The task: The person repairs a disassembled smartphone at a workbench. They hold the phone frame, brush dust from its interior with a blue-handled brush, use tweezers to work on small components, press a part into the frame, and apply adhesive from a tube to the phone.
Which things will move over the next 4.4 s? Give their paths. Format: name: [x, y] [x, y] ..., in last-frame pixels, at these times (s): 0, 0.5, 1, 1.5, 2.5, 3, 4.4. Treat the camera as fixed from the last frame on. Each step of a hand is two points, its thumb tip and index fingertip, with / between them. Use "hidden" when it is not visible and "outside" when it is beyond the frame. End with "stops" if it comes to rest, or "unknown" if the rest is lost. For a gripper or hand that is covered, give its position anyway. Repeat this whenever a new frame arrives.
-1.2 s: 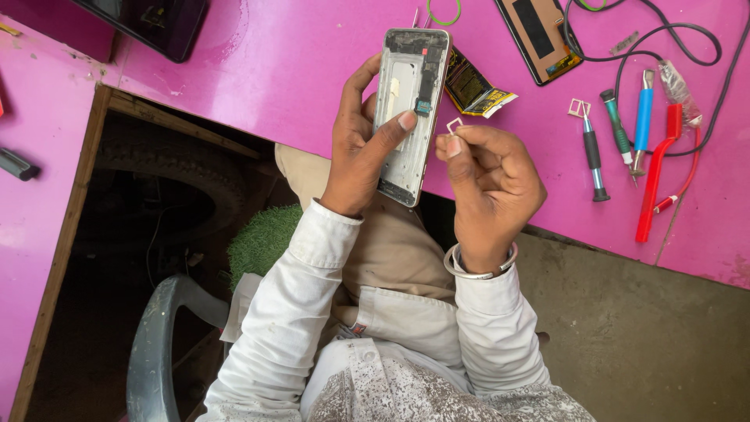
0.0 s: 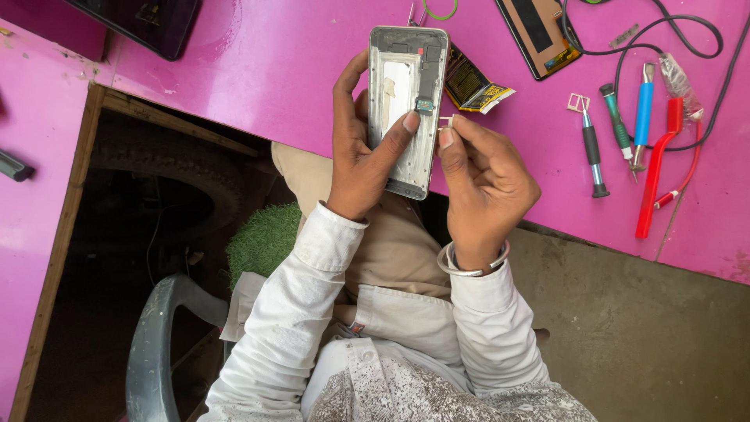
silver smartphone frame: [404, 113] [397, 113] [400, 114] [403, 114] [414, 123] stops
white two-slot SIM tray: [578, 103] [578, 103] [578, 103] [525, 143] [476, 101] stops
left hand: [415, 120]/[365, 53] [410, 119]/[358, 61] [412, 120]/[363, 61] [414, 120]/[367, 60] [424, 132]/[377, 63] stops
right hand: [449, 139]/[461, 117] [431, 147]/[441, 117] [567, 129]/[589, 116] [480, 184]/[520, 149] [471, 112]/[488, 88] [471, 109]/[490, 85] [487, 109]/[490, 89]

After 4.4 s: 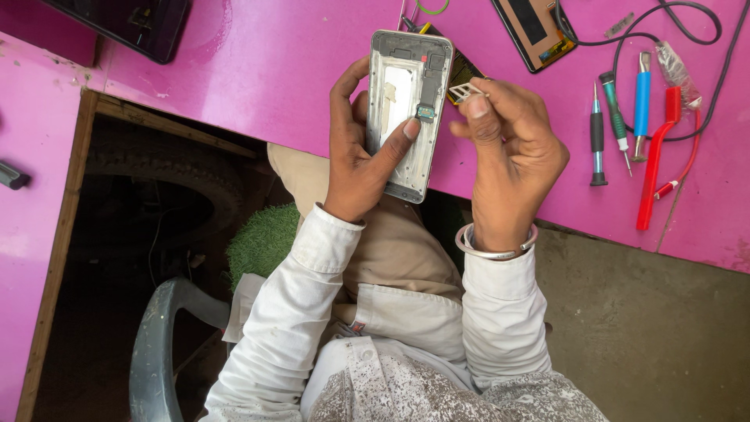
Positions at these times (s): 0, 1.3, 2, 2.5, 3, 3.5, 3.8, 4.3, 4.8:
silver smartphone frame: [407, 116] [408, 118] [417, 130] [386, 139] [421, 157] [453, 158] [453, 157] [450, 139] [450, 139]
black and yellow adhesive tube: [463, 69] [463, 69] [463, 69] [463, 69] [513, 73] [535, 87] [538, 97] [493, 131] [464, 173]
left hand: [416, 125]/[368, 60] [416, 129]/[367, 65] [378, 141]/[368, 103] [370, 175]/[363, 151] [411, 194]/[397, 171] [458, 211]/[384, 130] [461, 207]/[395, 126] [468, 186]/[435, 135] [402, 177]/[395, 136]
right hand: [477, 103]/[480, 82] [438, 119]/[455, 92] [473, 141]/[527, 93] [522, 113]/[544, 67] [520, 108]/[529, 95] [528, 121]/[556, 104] [543, 121]/[548, 109] [491, 145]/[519, 112] [472, 186]/[489, 154]

